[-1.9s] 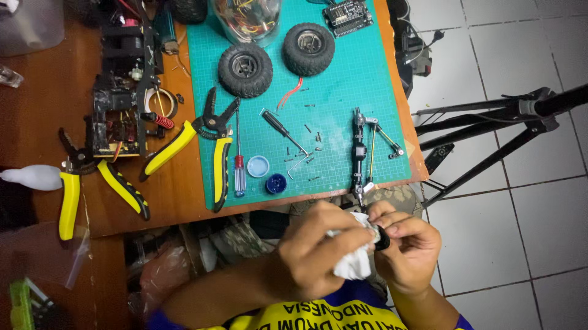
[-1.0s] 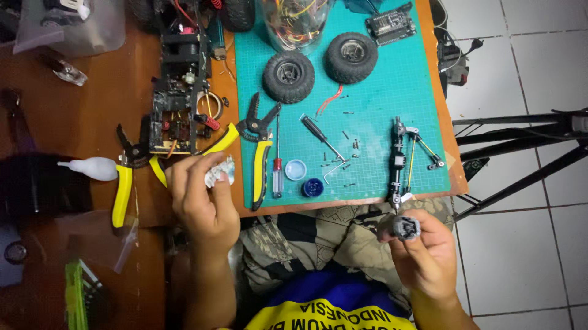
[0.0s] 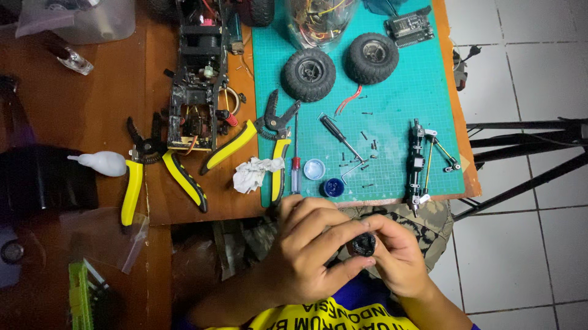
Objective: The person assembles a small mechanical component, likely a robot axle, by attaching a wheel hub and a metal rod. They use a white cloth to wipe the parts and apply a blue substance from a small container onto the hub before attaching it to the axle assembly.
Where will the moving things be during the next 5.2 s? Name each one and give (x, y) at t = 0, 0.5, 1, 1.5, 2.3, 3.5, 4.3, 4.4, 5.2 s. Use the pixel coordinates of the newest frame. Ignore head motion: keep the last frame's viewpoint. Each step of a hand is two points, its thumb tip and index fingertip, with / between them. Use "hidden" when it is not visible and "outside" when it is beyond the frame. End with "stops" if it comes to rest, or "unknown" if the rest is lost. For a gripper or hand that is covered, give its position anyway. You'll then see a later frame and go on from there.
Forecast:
black round hub with metal shaft: (363, 244) (361, 246) (361, 247) (353, 256) (377, 264) (381, 126) stops
small blue grease container: (334, 187) (334, 187) (334, 187) (334, 187) (334, 187) (335, 195) (381, 234) stops
left hand: (367, 262)/(365, 225) (368, 263)/(360, 230) (368, 267)/(359, 232) (370, 272)/(361, 237) (380, 286)/(373, 239) (338, 210)/(331, 185) (394, 304)/(357, 252) outside/(357, 292) outside/(357, 296)
right hand: (369, 239)/(360, 228) (361, 245)/(361, 232) (364, 246)/(365, 236) (362, 268)/(363, 242) (390, 264)/(387, 252) (400, 166)/(407, 142) (375, 237)/(392, 212) (377, 231)/(392, 209) (382, 227)/(394, 213)

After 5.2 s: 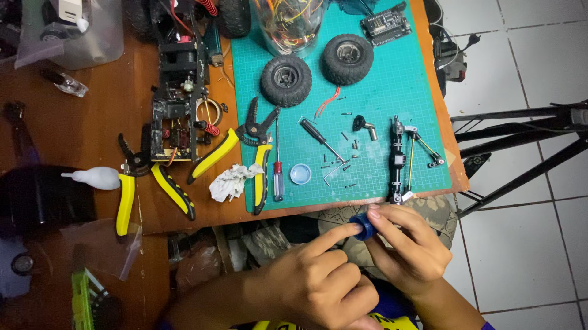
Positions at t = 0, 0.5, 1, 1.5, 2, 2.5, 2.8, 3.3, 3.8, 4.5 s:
small blue grease container: (363, 226) (363, 224) (359, 222) (319, 198) (307, 198) stops
black axle assembly with link rods: (398, 160) (398, 160) (398, 160) (398, 160) (398, 160) (399, 154) (421, 154) (442, 164) (421, 221) (389, 312)
left hand: (380, 329)/(341, 291) (364, 319)/(339, 298) (291, 259)/(299, 252) (211, 235)/(248, 231) (210, 260)/(249, 242) (261, 262)/(282, 238) (303, 264)/(306, 244) (365, 290)/(354, 250) (434, 302)/(394, 286) outside/(356, 316)
right hand: (369, 224)/(375, 208) (372, 224)/(375, 209) (361, 220)/(370, 201) (324, 209)/(335, 180) (326, 218)/(347, 182) (395, 180)/(419, 170) (428, 176)/(441, 173) (471, 184)/(463, 183) (469, 240)/(462, 233) (406, 258)/(390, 283)

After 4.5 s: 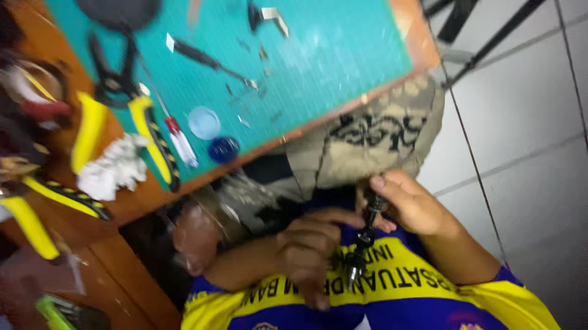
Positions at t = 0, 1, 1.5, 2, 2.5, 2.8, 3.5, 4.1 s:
black axle assembly with link rods: (364, 238) (349, 216) (349, 212) (344, 208) (345, 212) (345, 211) (343, 215) (345, 220)
left hand: (323, 306)/(321, 262) (313, 279)/(275, 259) (298, 272)/(274, 254) (296, 274)/(275, 249) (300, 286)/(278, 255) (300, 287)/(275, 255) (299, 292)/(275, 260) (300, 297)/(270, 264)
right hand: (372, 177)/(362, 207) (409, 172)/(380, 163) (410, 176)/(406, 165) (407, 172)/(399, 164) (409, 177)/(407, 169) (409, 177)/(408, 175) (408, 182)/(406, 178) (415, 194)/(409, 195)

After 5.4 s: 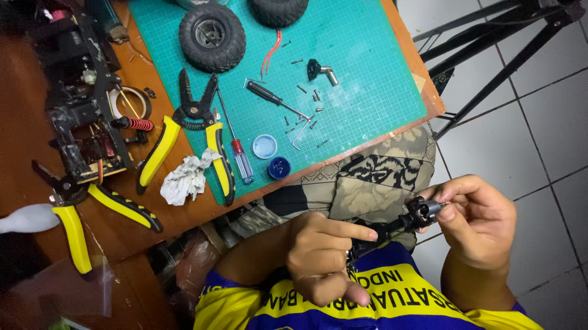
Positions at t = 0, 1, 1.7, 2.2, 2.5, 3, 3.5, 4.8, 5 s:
black axle assembly with link rods: (379, 234) (380, 252) (381, 260) (380, 263) (380, 264) (379, 263) (379, 268) (375, 261) (375, 262)
left hand: (369, 303)/(325, 272) (372, 321)/(335, 296) (351, 305)/(330, 295) (354, 304)/(327, 294) (353, 311)/(330, 299) (365, 312)/(343, 298) (358, 319)/(348, 311) (365, 329)/(328, 297) outside/(342, 308)
right hand: (445, 207)/(440, 200) (449, 226)/(445, 217) (450, 234)/(445, 225) (452, 241)/(445, 233) (450, 242)/(442, 233) (453, 244)/(443, 234) (451, 245)/(441, 240) (437, 234)/(434, 231) (438, 238)/(433, 232)

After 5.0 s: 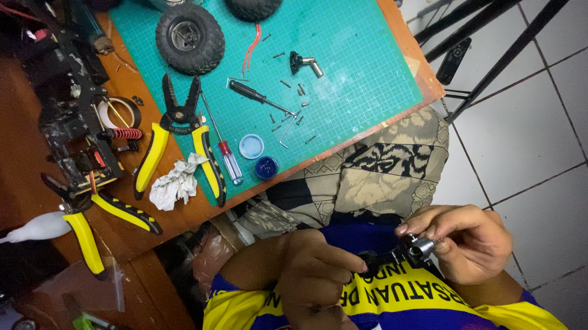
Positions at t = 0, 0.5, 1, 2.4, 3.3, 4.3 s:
crumpled white tissue: (175, 183) (175, 183) (175, 183) (174, 197) (118, 178) (162, 154)
black axle assembly with link rods: (370, 262) (374, 263) (378, 263) (415, 180) (350, 97) (319, 105)
left hand: outside/(335, 308) (353, 316)/(344, 310) outside/(333, 300) (180, 194)/(153, 185) (183, 192)/(159, 194) (287, 257)/(253, 233)
right hand: (438, 237)/(434, 230) (445, 240)/(436, 232) (453, 244)/(440, 238) (487, 172)/(455, 151) (379, 55)/(372, 38) (271, 191)/(259, 150)

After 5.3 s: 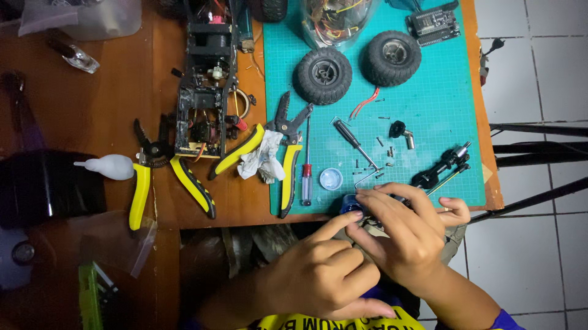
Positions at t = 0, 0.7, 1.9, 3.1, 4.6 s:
black round hub with metal shaft: (400, 131) (400, 131) (400, 131) (423, 206) (451, 240)
small blue grease container: (352, 207) (356, 212) (345, 193) (345, 198) (345, 198)
left hand: (388, 318)/(355, 272) (377, 318)/(344, 278) (252, 240)/(289, 236) outside/(386, 285) (448, 313)/(425, 307)
right hand: (352, 218)/(365, 198) (354, 221)/(368, 201) (344, 206)/(357, 184) (434, 213)/(438, 199) (456, 236)/(476, 237)

